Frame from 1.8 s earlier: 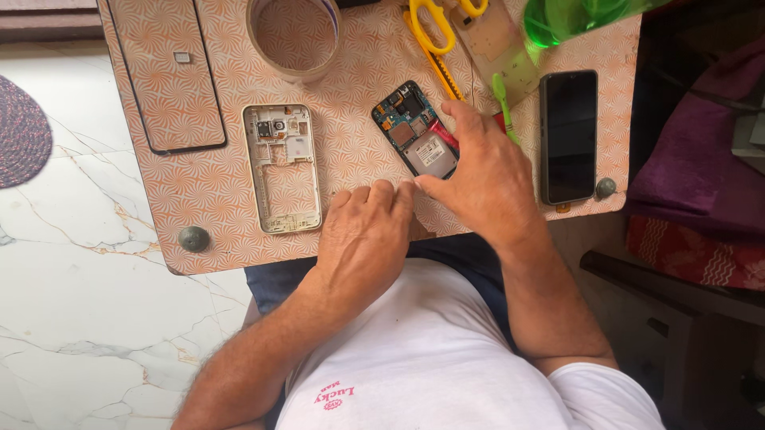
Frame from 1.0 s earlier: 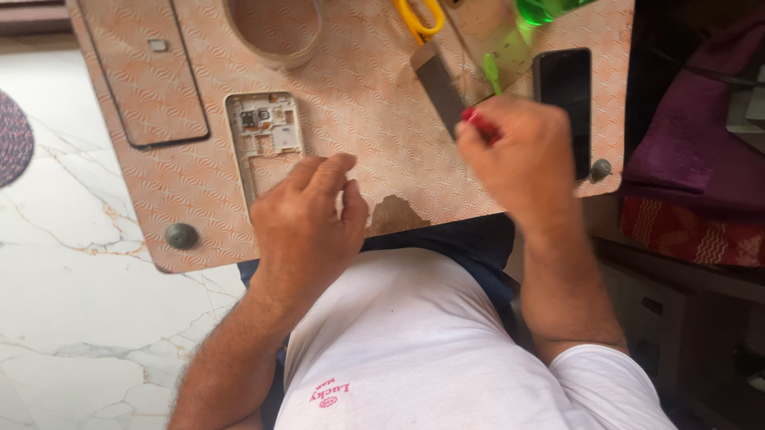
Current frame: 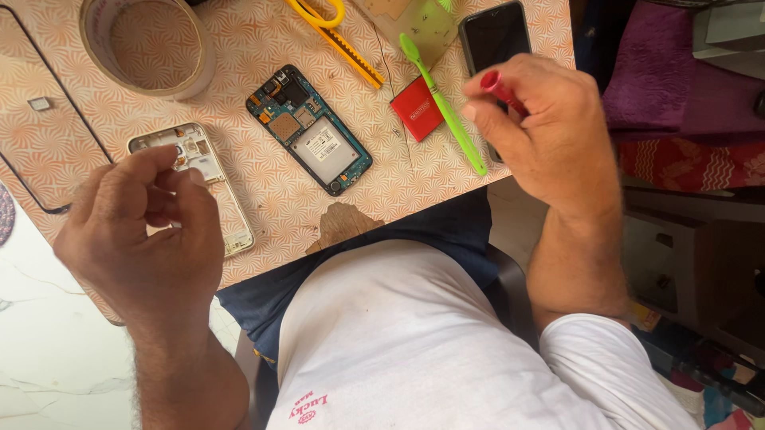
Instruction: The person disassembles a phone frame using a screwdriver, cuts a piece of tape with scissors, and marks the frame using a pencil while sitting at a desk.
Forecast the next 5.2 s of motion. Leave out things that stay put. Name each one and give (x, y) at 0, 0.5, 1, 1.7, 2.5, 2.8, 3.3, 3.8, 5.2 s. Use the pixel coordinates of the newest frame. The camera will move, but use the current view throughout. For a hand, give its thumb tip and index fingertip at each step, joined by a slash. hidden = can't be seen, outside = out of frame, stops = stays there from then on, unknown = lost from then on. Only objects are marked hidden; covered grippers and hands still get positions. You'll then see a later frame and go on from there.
red screwdriver: (504, 93) (408, 138) (392, 162) (341, 152) (354, 170) (351, 174) (334, 187) (367, 170) (367, 170)
white phone frame: (197, 185) (197, 185) (197, 185) (197, 185) (197, 185) (188, 199) (175, 214) (207, 220) (205, 229)
roll of tape: (147, 45) (147, 45) (147, 45) (147, 45) (147, 45) (147, 45) (147, 45) (147, 45) (131, 103)
left hand: (181, 176)/(178, 160) (170, 195)/(165, 182) (182, 204)/(156, 187) (248, 220)/(217, 199) (218, 206)/(117, 188) (228, 202)/(113, 171) (152, 216)/(154, 204) (130, 227)/(125, 199) (158, 197)/(104, 166)
right hand: (465, 110)/(468, 99) (406, 138)/(393, 122) (386, 172)/(384, 162) (337, 161)/(331, 156) (350, 139)/(346, 139) (339, 154)/(325, 152) (298, 205)/(288, 198) (271, 221)/(278, 218) (175, 174)/(193, 149)

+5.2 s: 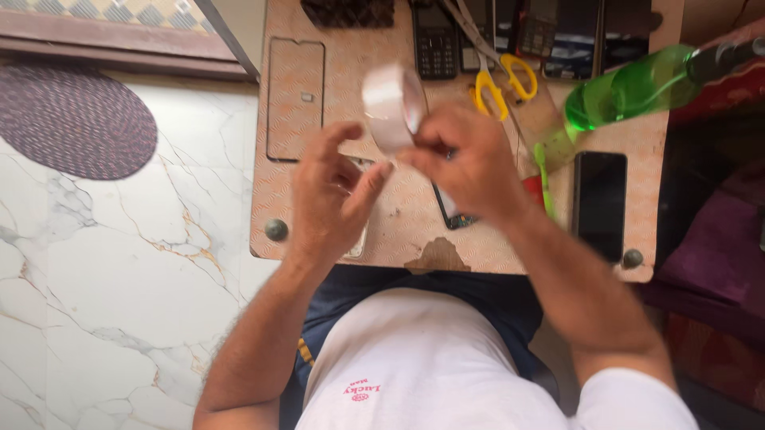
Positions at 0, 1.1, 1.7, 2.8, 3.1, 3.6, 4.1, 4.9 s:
roll of tape: (393, 107) (445, 171) (437, 177) (444, 147) (414, 126) (389, 129) (404, 122) (415, 111)
yellow-handled scissors: (488, 57) (488, 57) (488, 57) (488, 57) (488, 57) (485, 63) (525, 158) (448, 251)
left hand: (378, 163)/(358, 133) (394, 184)/(396, 176) (391, 175)/(392, 181) (388, 142)/(395, 152) (356, 136)/(363, 141) (342, 135)/(348, 140) (355, 130)/(376, 119) (358, 115)/(378, 101)
right hand: (399, 154)/(418, 144) (445, 200)/(458, 156) (436, 210)/(452, 167) (543, 175)/(549, 159) (534, 172)/(537, 162) (484, 90)/(499, 73) (470, 192)/(519, 86) (469, 295)/(438, 249)

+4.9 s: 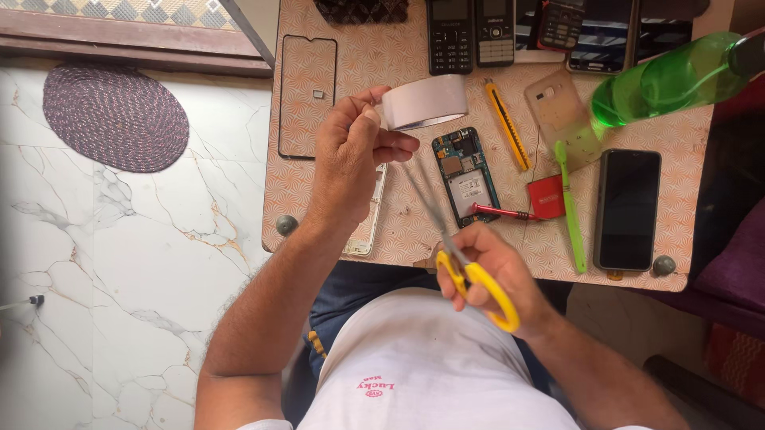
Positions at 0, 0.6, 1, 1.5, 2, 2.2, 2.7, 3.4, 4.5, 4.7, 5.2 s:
roll of tape: (424, 103) (433, 114) (419, 101) (407, 54) (405, 71) stops
yellow-handled scissors: (452, 245) (430, 210) (437, 208) (472, 212) (467, 201) (460, 201) (444, 201) (429, 198) (407, 182) (400, 191) (377, 191)
left hand: (367, 108)/(388, 94) (379, 122)/(395, 105) (369, 114)/(385, 97) (383, 81)/(385, 73) (361, 103)/(373, 95) (387, 111)/(391, 95) (402, 162)/(393, 161) (168, 135)/(177, 170) (255, 203)/(256, 204) (200, 186)/(203, 174) (168, 187)/(151, 173)
right hand: (475, 291)/(447, 244) (439, 234)/(421, 210) (460, 242)/(432, 219) (447, 266)/(488, 201) (452, 244)/(497, 195) (463, 237)/(494, 192) (458, 239)/(479, 190) (449, 235)/(466, 189) (412, 230)/(440, 183) (410, 235)/(433, 192) (398, 235)/(417, 192)

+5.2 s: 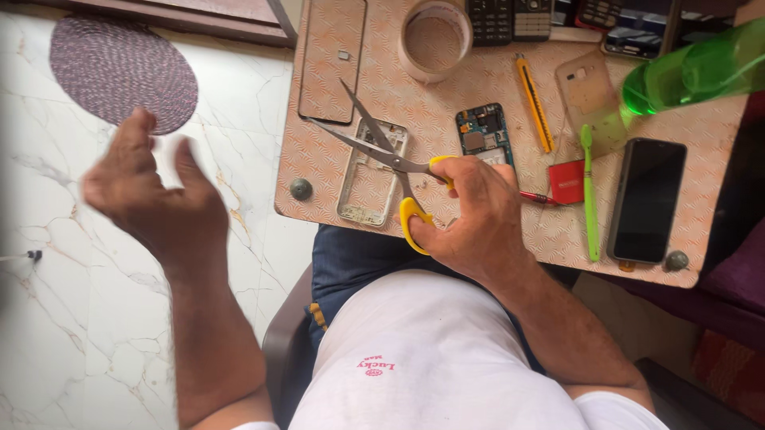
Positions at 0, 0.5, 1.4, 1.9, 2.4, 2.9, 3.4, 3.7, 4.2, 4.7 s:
yellow-handled scissors: (400, 165) (375, 164) (420, 218) (401, 229) (403, 237) stops
yellow utility knife: (534, 104) (534, 104) (540, 88) (485, 217) (456, 228) (453, 233) (454, 231) (470, 218) (468, 208) (475, 205)
left hand: (176, 146)/(159, 129) (381, 173)/(379, 155) (418, 227)/(426, 237) (401, 231)/(413, 241) (403, 234)/(405, 253) (406, 240)/(407, 260) (407, 240)/(408, 261) (406, 240)/(406, 261) (403, 241)/(399, 262) (403, 246)/(404, 266)
right hand: (414, 213)/(440, 170) (392, 209)/(420, 168) (546, 96)/(559, 85) (496, 233)/(483, 219) (467, 239)/(467, 220) (470, 237)/(469, 219) (476, 236)/(473, 218) (483, 233)/(479, 223) (483, 221)/(484, 207) (489, 215)/(493, 203)

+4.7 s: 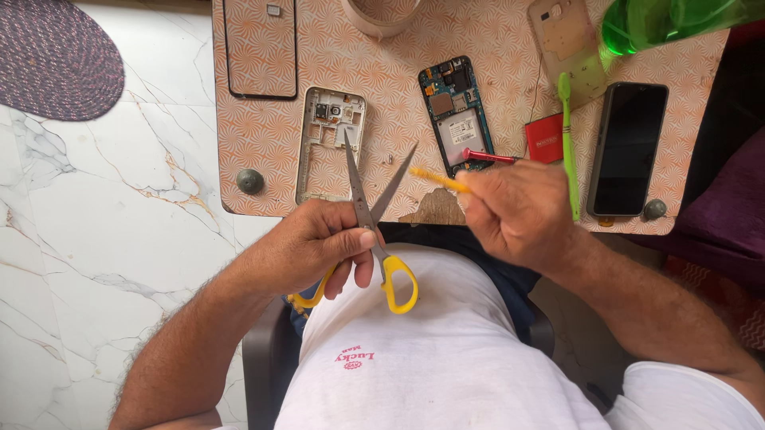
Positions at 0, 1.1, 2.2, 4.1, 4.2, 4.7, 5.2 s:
yellow-handled scissors: (371, 228) (370, 228) (372, 228) (376, 176) (358, 160) (350, 150) (355, 149)
yellow utility knife: (447, 182) (442, 190) (449, 190) (525, 57) (537, 70) (434, 179) (404, 174)
left hand: (372, 234)/(375, 254) (374, 233)/(377, 253) (375, 232)/(372, 254) (364, 143)/(420, 129) (338, 124)/(401, 102) (308, 135)/(370, 97) (318, 136)/(358, 84)
right hand: (463, 192)/(466, 177) (466, 200)/(466, 181) (470, 197)/(472, 194) (457, 74)/(467, 62) (490, 110)/(498, 86) (439, 207)/(445, 187) (414, 194)/(418, 176)

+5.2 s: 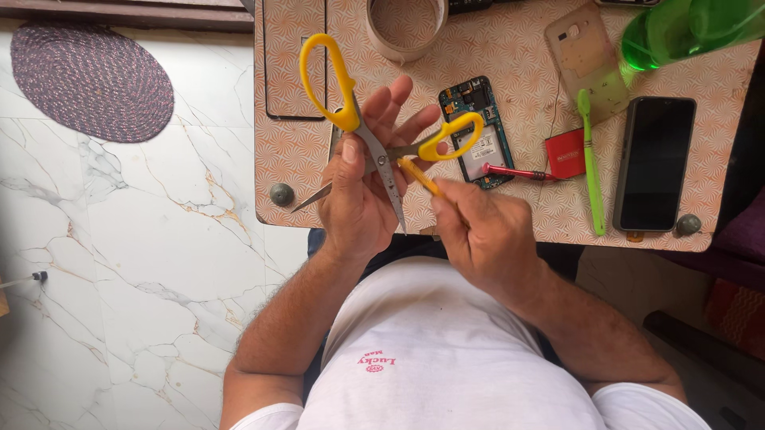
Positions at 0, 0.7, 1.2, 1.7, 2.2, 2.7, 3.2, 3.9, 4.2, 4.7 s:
yellow-handled scissors: (381, 159) (382, 156) (386, 157) (373, 144) (419, 175) (431, 209) (445, 216) (368, 218) (361, 234) (374, 230)
yellow utility knife: (427, 183) (433, 176) (427, 179) (495, 154) (560, 75) (487, 48) (357, 122) (429, 215) (419, 205) (417, 213)
left hand: (348, 147)/(385, 101) (356, 142)/(377, 90) (360, 141)/(371, 82) (349, 130)/(385, 87) (419, 207)/(420, 133) (392, 209)/(429, 199) (423, 234)/(443, 201) (370, 234)/(379, 228) (363, 245)/(369, 254) (375, 242)/(373, 257)
right hand: (436, 201)/(440, 184) (440, 197)/(446, 180) (439, 197)/(445, 185) (490, 177)/(494, 165) (514, 94)/(510, 81) (445, 82)/(432, 81) (381, 154)/(382, 146) (444, 226)/(440, 210) (434, 214)/(434, 208) (433, 223)/(430, 205)

